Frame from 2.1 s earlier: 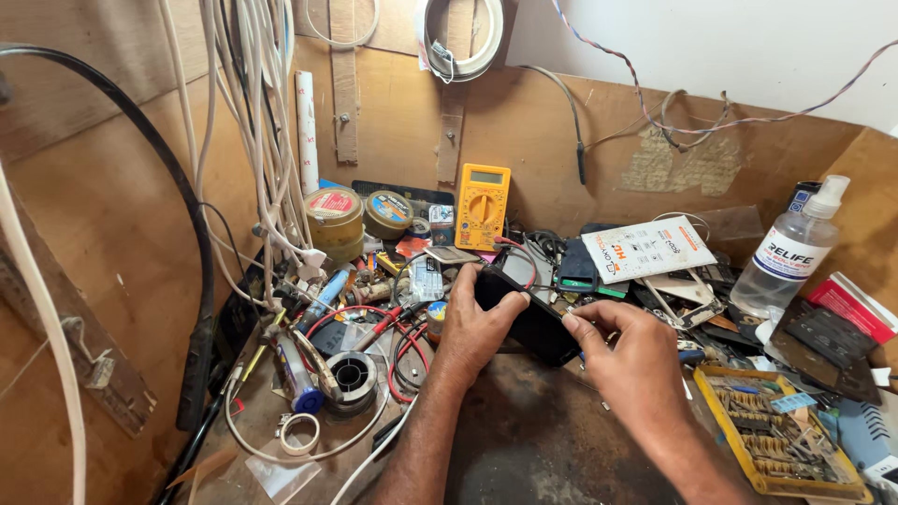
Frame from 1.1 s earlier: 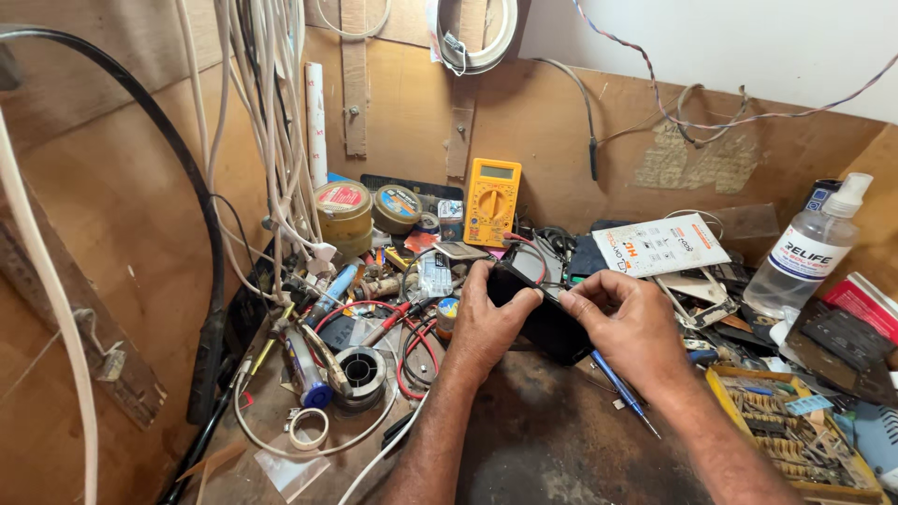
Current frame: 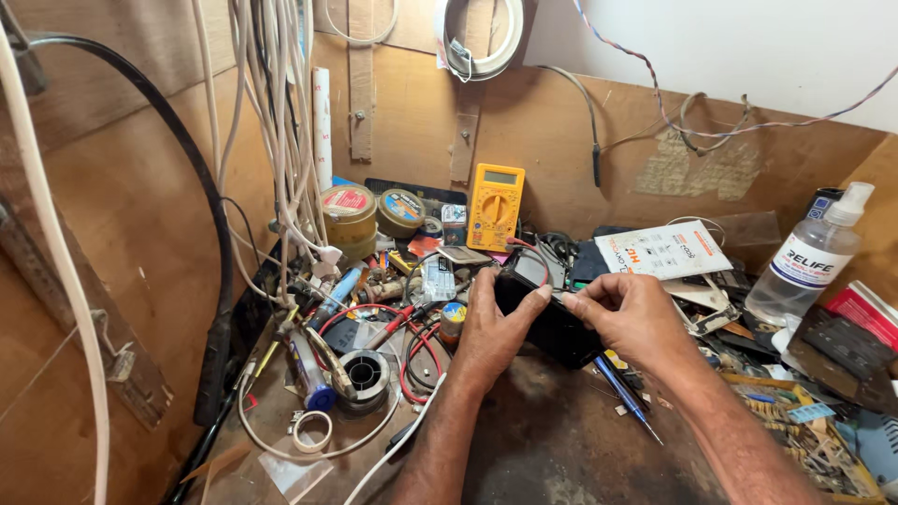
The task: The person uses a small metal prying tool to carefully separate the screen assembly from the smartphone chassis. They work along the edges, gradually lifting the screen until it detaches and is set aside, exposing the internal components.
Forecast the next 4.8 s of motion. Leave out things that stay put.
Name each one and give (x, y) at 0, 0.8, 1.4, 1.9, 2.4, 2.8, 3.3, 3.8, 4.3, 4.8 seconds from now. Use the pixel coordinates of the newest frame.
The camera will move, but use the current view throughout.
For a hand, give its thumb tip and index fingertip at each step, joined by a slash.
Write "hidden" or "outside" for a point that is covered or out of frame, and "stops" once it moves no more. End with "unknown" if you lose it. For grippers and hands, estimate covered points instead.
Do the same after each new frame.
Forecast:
black smartphone: (549, 320) (559, 325) (563, 326) (563, 327) (563, 326) (564, 328) (568, 327) (565, 327) (563, 326) (561, 304)
small metal prying tool: (557, 295) (569, 301) hidden hidden hidden hidden hidden hidden hidden (570, 276)
left hand: (544, 293)/(509, 273) (555, 298)/(520, 282) (558, 298)/(525, 283) (560, 299)/(529, 285) (561, 300)/(530, 286) (561, 300)/(531, 285) (565, 299)/(531, 285) (561, 300)/(531, 285) (560, 298)/(531, 280) (573, 300)/(528, 251)
right hand: (567, 301)/(580, 315) (579, 312)/(598, 321) (563, 287)/(564, 284) (554, 284)/(557, 279) (555, 286)/(558, 279) (554, 283)/(559, 278) (558, 287)/(562, 284) (554, 285)/(564, 282) (552, 281)/(563, 279) (578, 278)/(581, 293)

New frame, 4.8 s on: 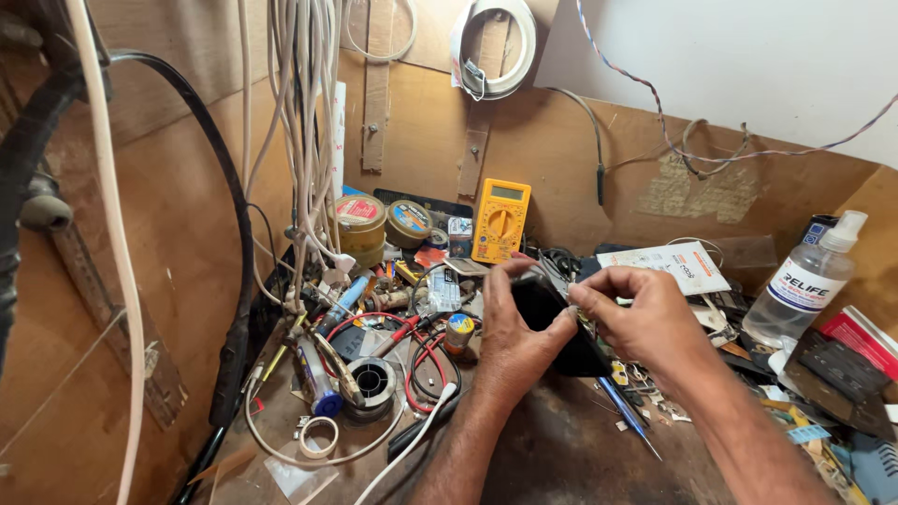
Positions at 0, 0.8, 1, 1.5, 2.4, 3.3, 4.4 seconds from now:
black smartphone: (557, 317) (564, 323) (565, 323) (567, 325) (578, 324) (589, 325) (555, 317)
small metal prying tool: (567, 290) (596, 296) (596, 296) (593, 296) (605, 300) (621, 302) (598, 321)
left hand: (569, 314)/(527, 264) (587, 331)/(557, 273) (588, 334)/(557, 277) (590, 338)/(558, 279) (597, 337)/(564, 283) (605, 339)/(578, 283) (582, 321)/(540, 280)
right hand: (575, 292)/(577, 307) (607, 308)/(600, 306) (608, 308)/(599, 308) (609, 308)/(602, 312) (617, 308)/(612, 311) (635, 308)/(634, 315) (618, 319)/(595, 318)

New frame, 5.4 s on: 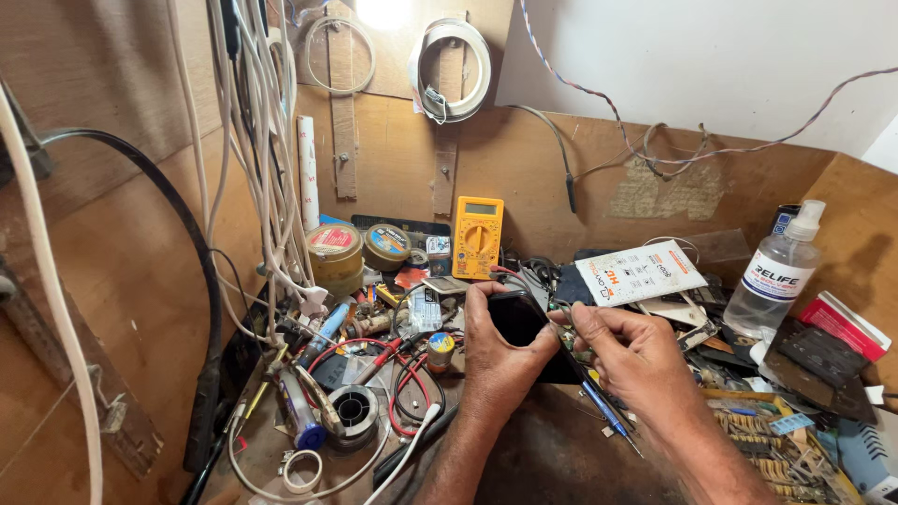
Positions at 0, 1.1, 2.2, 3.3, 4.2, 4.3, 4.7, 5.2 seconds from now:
black smartphone: (528, 328) (537, 332) (551, 333) (566, 337) (573, 344) (577, 344) (576, 343) (625, 316)
small metal prying tool: (563, 324) (548, 302) (569, 301) (589, 311) (606, 322) (623, 330) (648, 350) (688, 375)
left hand: (548, 327)/(503, 293) (566, 328)/(516, 294) (576, 340)/(531, 294) (587, 354)/(543, 279) (585, 373)/(543, 264) (586, 384)/(550, 268) (598, 379)/(539, 270) (534, 284)/(506, 294)
right hand: (581, 318)/(558, 326) (564, 316)/(557, 304) (582, 306)/(573, 308) (596, 320)/(591, 321) (621, 339)/(615, 326) (600, 341)/(600, 323) (592, 348)/(609, 339) (636, 324)/(645, 312)

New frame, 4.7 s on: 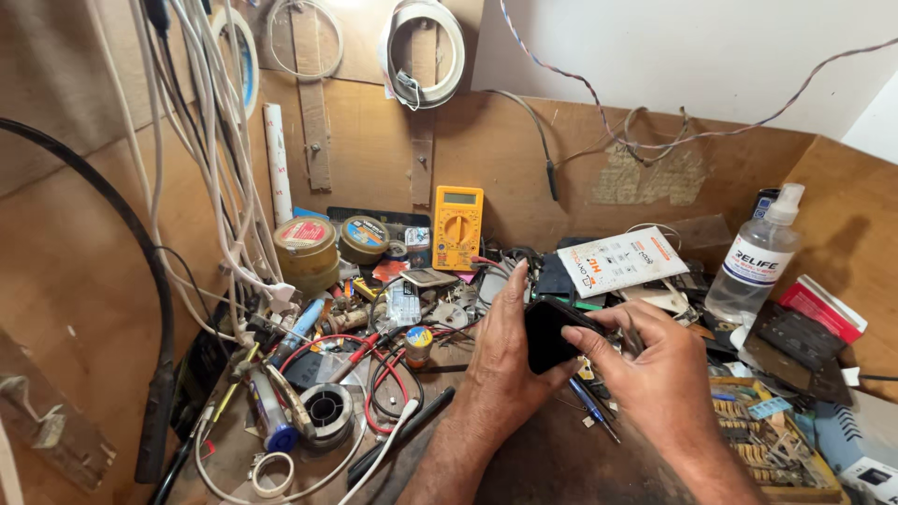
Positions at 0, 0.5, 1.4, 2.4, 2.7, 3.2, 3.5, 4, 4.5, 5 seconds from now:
black smartphone: (557, 331) (604, 303) (517, 311) (496, 313) (500, 317) (496, 317) (495, 321) stops
small metal prying tool: (629, 337) (667, 361) (605, 374) (552, 334) (553, 334) (553, 333) (555, 333) (558, 330) (559, 334) (552, 346)
left hand: (579, 367)/(517, 258) (514, 272)/(487, 283) (493, 292)/(492, 279) (484, 290)/(443, 287) (489, 292)/(447, 288) (487, 294)/(441, 292) (491, 297)/(445, 290) (495, 301)/(443, 295) (496, 305)/(447, 295) (512, 315)/(452, 281)
right hand: (573, 336)/(589, 326) (615, 311)/(624, 299) (558, 345)/(567, 322) (555, 348)/(553, 321) (558, 345)/(557, 319) (556, 346)/(554, 322) (557, 345)/(560, 320) (562, 342)/(565, 324) (560, 346)/(563, 327) (562, 353)/(554, 345)

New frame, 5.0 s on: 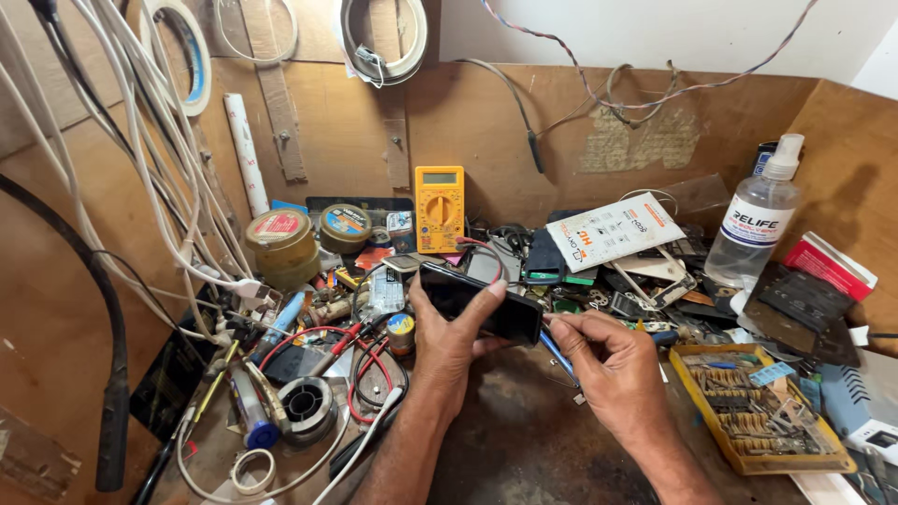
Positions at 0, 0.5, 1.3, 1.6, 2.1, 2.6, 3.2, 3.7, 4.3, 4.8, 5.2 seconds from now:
small metal prying tool: (544, 320) (536, 330) (539, 331) (544, 326) (542, 329) (540, 329) (541, 329) (541, 330) (551, 324) (555, 321) (559, 361)
left hand: (497, 291)/(438, 260) (504, 297)/(424, 260) (493, 289)/(426, 262) (489, 287)/(425, 261) (484, 287)/(428, 259) (488, 289)/(427, 264) (490, 291)/(433, 264) (492, 291)/(435, 265) (499, 291)/(431, 281) stops
right hand: (554, 327)/(547, 319) (541, 336)/(534, 329) (548, 329)/(544, 343) (547, 332)/(546, 343) (549, 333)/(549, 339) (546, 331)/(548, 337) (548, 331)/(547, 337) (547, 332)/(547, 339) (553, 330)/(562, 335) (555, 329)/(568, 342) (559, 334)/(552, 351)

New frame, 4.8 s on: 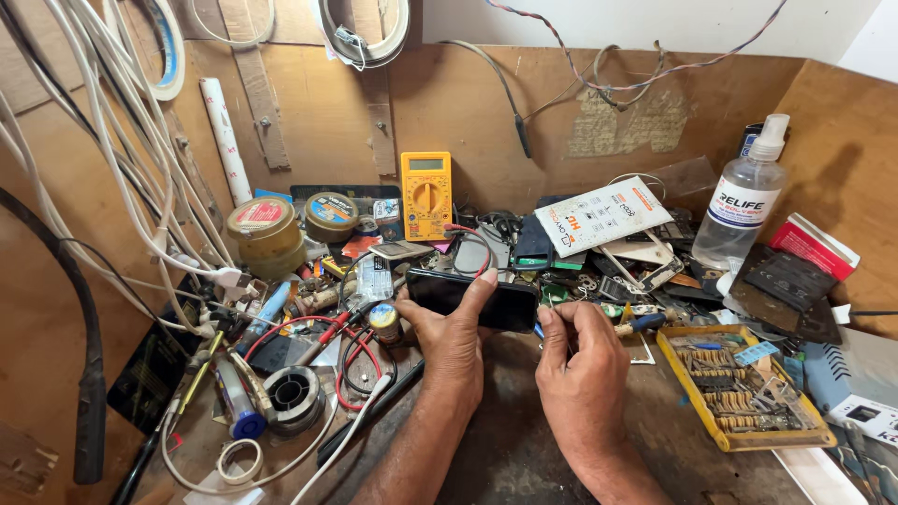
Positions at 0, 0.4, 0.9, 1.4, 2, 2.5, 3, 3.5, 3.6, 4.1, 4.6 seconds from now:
small metal prying tool: (543, 304) (548, 344) (527, 319) (533, 321) (541, 327) (559, 341) (543, 312) (536, 315) stops
left hand: (490, 277)/(414, 261) (485, 282)/(421, 262) (480, 285)/(411, 253) (489, 286)/(420, 245) (500, 283)/(432, 243) (514, 284)/(440, 246) (502, 279)/(418, 247) (509, 284)/(423, 240) stops
right hand: (544, 312)/(557, 325) (548, 318)/(541, 335) (532, 321)/(531, 338) (540, 331)/(539, 347) (549, 338)/(562, 342) (573, 352)/(581, 363) (551, 308)/(545, 313) (545, 323)/(543, 320) (544, 326)/(543, 319) stops

